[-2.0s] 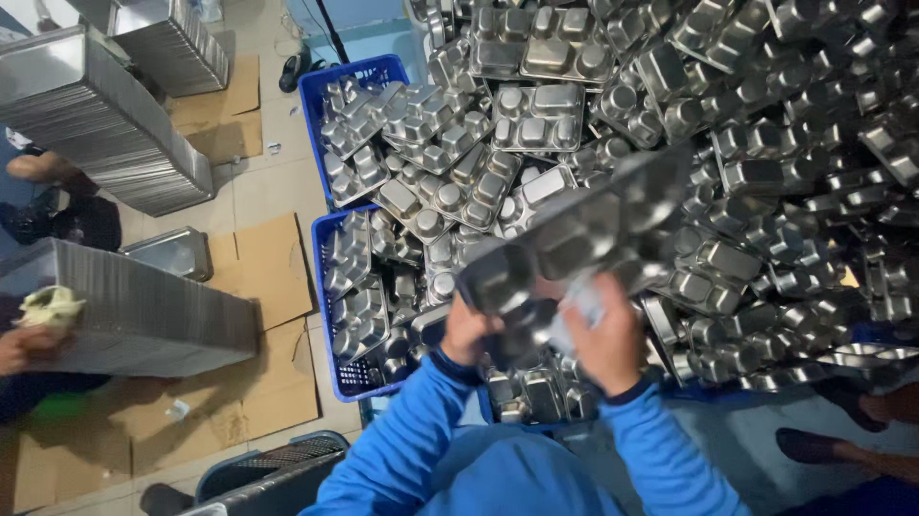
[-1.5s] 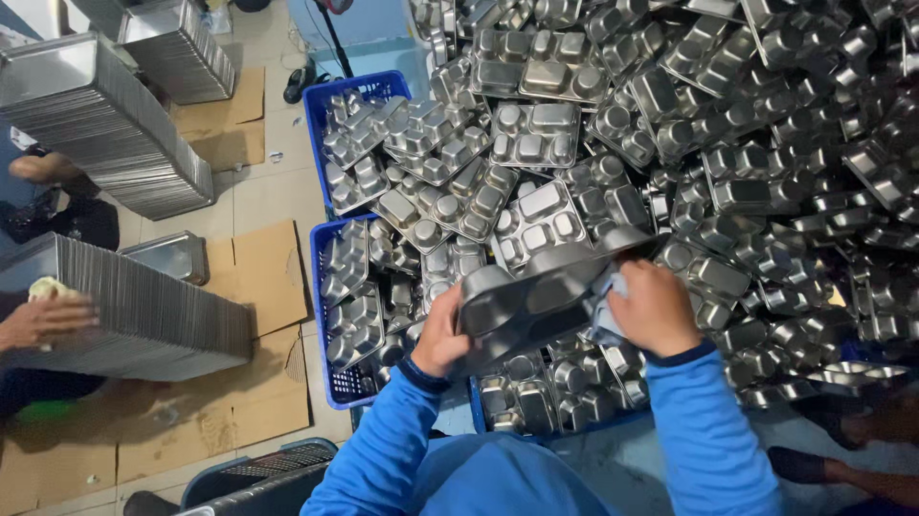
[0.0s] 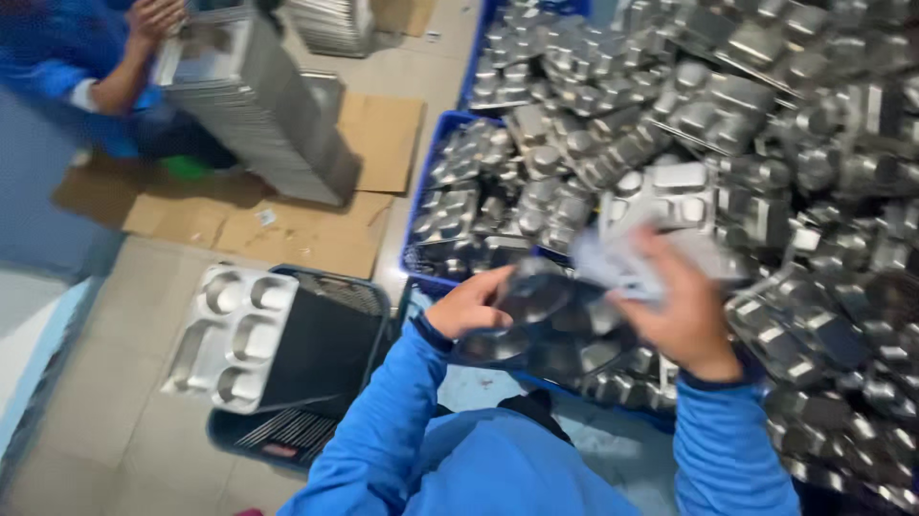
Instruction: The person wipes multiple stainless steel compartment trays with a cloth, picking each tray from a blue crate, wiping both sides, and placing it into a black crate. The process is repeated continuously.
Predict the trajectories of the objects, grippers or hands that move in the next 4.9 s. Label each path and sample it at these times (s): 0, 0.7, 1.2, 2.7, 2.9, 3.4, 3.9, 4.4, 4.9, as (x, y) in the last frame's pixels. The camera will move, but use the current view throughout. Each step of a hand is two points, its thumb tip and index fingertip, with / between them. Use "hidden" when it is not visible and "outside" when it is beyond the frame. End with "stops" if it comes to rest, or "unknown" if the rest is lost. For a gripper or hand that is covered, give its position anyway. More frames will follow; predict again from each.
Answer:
light grey cloth: (632, 267) (350, 304) (409, 274) (650, 351) (631, 361) (594, 360) (663, 293) (749, 357) (652, 343)
steel compartment tray: (553, 322) (275, 271) (271, 292) stops
steel compartment tray: hidden hidden hidden (603, 305) (590, 308) (595, 316) (609, 308) (769, 316) (767, 268)
left hand: (509, 319)/(534, 272) (312, 316)/(291, 295) (389, 280)/(388, 257) (619, 341)/(617, 319) (599, 328)/(594, 302) (604, 336)/(597, 337) (624, 293)/(634, 293) (732, 349)/(756, 294) (707, 284)/(741, 245)
right hand: (613, 305)/(623, 253) (342, 270)/(344, 275) (427, 269)/(414, 248) (659, 363)/(658, 350) (633, 367)/(631, 361) (605, 362)/(601, 354) (649, 339)/(665, 305) (709, 360)/(734, 328) (641, 364)/(695, 328)

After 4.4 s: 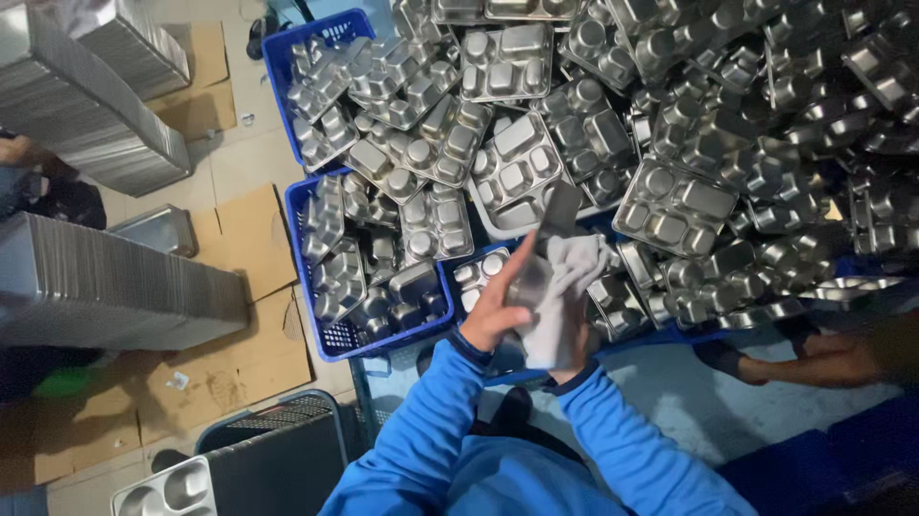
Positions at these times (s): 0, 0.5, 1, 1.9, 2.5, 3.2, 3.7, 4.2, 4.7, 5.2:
light grey cloth: (560, 294) (480, 332) (522, 299) (627, 274) (607, 232) (474, 367) (621, 281) (574, 295) (522, 262) (529, 263)
steel compartment tray: (540, 258) (498, 229) (496, 250) (497, 290) (515, 318) (444, 221) (506, 255) (484, 240) (484, 294) (474, 297)
left hand: (517, 311)/(527, 243) (460, 272)/(479, 217) (438, 306)/(481, 222) (376, 305)/(447, 251) (435, 383)/(496, 289) (416, 273)/(433, 231) (453, 372)/(498, 306) (373, 284)/(404, 262) (411, 300)/(439, 278) (414, 319)/(431, 267)
right hand: (527, 319)/(542, 274) (485, 354)/(501, 299) (513, 306)/(520, 268) (630, 259)/(639, 225) (609, 243)/(606, 223) (492, 321)/(483, 286) (603, 281)/(591, 263) (566, 272)/(597, 256) (490, 296)/(467, 278) (497, 281)/(491, 278)

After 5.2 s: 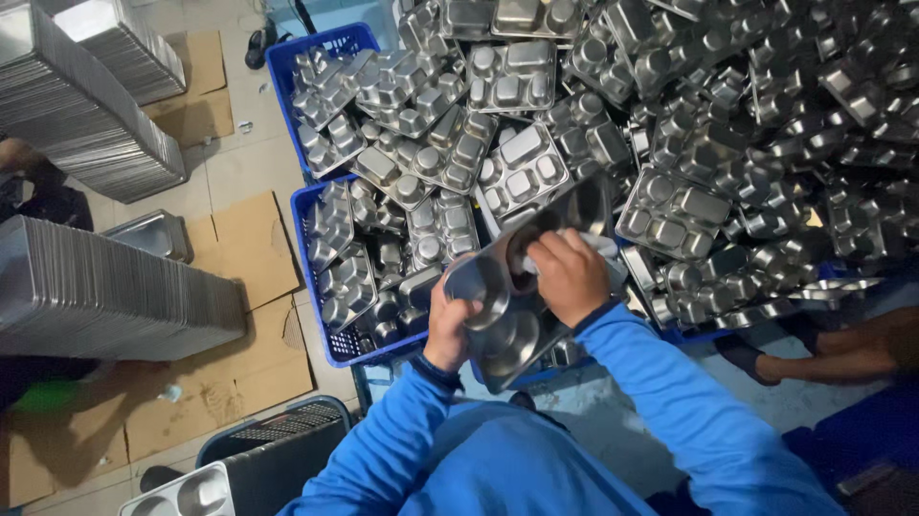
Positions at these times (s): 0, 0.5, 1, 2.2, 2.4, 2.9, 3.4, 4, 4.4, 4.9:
light grey cloth: (574, 252) (614, 274) (571, 261) (595, 301) (666, 291) (594, 304) (570, 275) (541, 240) (408, 418) (305, 462)
steel compartment tray: (528, 284) (503, 263) (548, 275) (521, 279) (520, 267) (547, 269) (527, 231) (454, 306) (357, 399) (234, 453)
left hand: (472, 307)/(482, 258) (429, 290)/(452, 270) (471, 312)/(481, 261) (430, 289)/(452, 266) (416, 284)/(441, 264) (441, 294)/(462, 255) (475, 271)/(472, 228) (384, 341)/(391, 291) (280, 407)/(224, 387) (262, 504)/(240, 495)
right hand: (543, 271)/(538, 268) (614, 253)/(617, 233) (561, 284)/(560, 255) (615, 270)/(608, 247) (703, 262)/(697, 239) (592, 268)/(599, 259) (492, 351)/(488, 306) (537, 239)/(534, 219) (366, 391)/(357, 374) (275, 444)/(275, 428)

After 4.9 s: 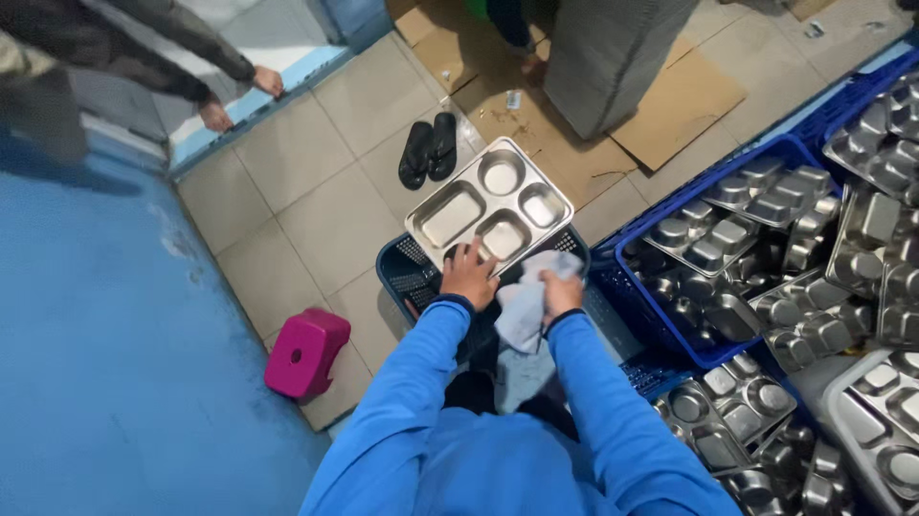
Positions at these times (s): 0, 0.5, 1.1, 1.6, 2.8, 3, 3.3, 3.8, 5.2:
light grey cloth: (531, 298) (515, 289) (442, 456) outside outside outside outside outside outside
steel compartment tray: (488, 212) (479, 369) stops
left hand: (499, 281)/(496, 256) (490, 287)/(486, 270) (428, 469)/(415, 448) outside outside outside outside outside outside
right hand: (543, 268)/(550, 258) (514, 274)/(521, 256) (439, 449)/(430, 434) outside outside outside outside outside outside

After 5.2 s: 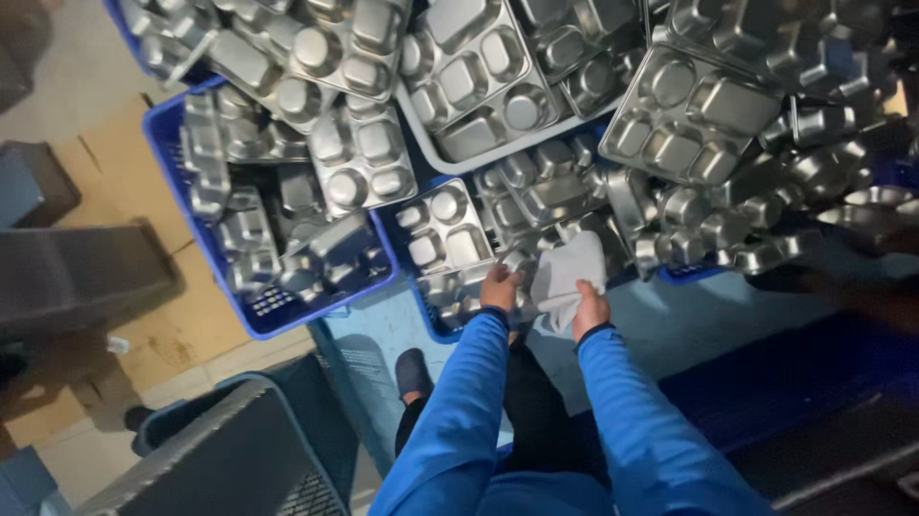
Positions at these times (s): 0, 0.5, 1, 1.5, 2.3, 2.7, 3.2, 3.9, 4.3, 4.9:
light grey cloth: (566, 278) (579, 265) (598, 215) (542, 171) (324, 279) (215, 374) (238, 393) (406, 453) (476, 369) (446, 355)
steel compartment tray: (538, 186) (524, 183) (501, 206) (468, 257) (302, 276) (291, 329) (262, 459) (204, 461) (207, 441) (188, 428)
left hand: (525, 262)/(511, 256) (505, 206)/(515, 206) (436, 274)/(454, 258) (357, 268)/(314, 250) (231, 272)/(275, 238) (198, 309)/(284, 250) (284, 513)/(312, 280) outside/(226, 335) (193, 491)/(258, 352) outside/(250, 356)
right hand: (582, 266)/(576, 265) (603, 265)/(594, 265) (633, 210)/(596, 192) (532, 176)/(528, 162) (378, 353)/(303, 311) (324, 429)/(195, 456) (271, 496)/(255, 421) (414, 442)/(387, 391) (493, 423)/(463, 410) (440, 337)/(456, 273)

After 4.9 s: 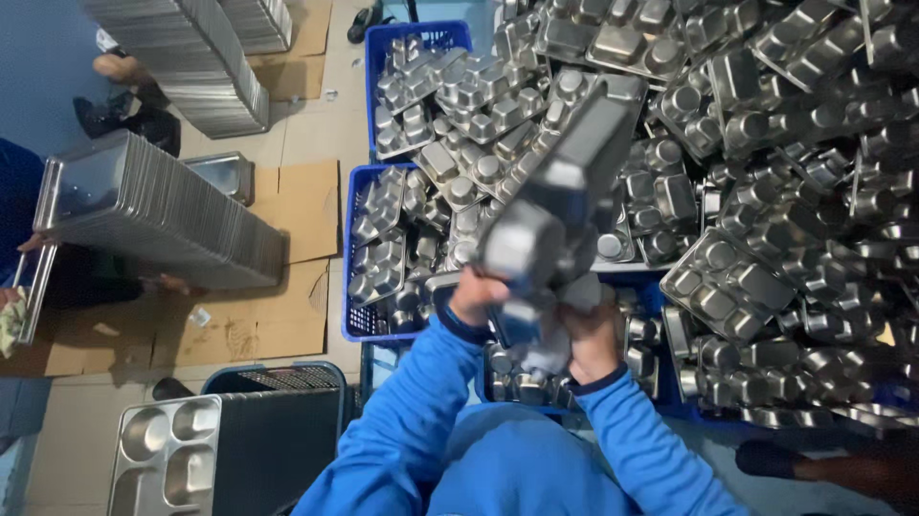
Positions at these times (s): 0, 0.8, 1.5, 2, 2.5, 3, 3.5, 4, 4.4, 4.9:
light grey cloth: (557, 322) (640, 275) (688, 257) (649, 245) (593, 234) (597, 286) (638, 216) (612, 314) (630, 319) (705, 267)
steel compartment tray: (560, 208) (558, 263) (608, 258) (588, 261) (546, 306) (482, 261) (520, 282) (533, 273) (586, 227) (540, 251)
left hand: (498, 295)/(525, 230) (480, 272)/(527, 240) (544, 378)/(587, 272) (538, 379)/(574, 282) (490, 371)/(530, 291) (373, 294)/(410, 244) (460, 333)/(494, 274) (515, 387)/(567, 307) (487, 295)/(450, 232) (462, 264)/(485, 250)
right hand: (565, 304)/(585, 277) (629, 294)/(656, 244) (708, 257)/(679, 216) (684, 229)/(646, 195) (600, 213)/(593, 198) (616, 260)/(601, 244) (627, 257)/(647, 201) (642, 277)/(597, 257) (631, 276)/(634, 259) (676, 279)/(697, 250)

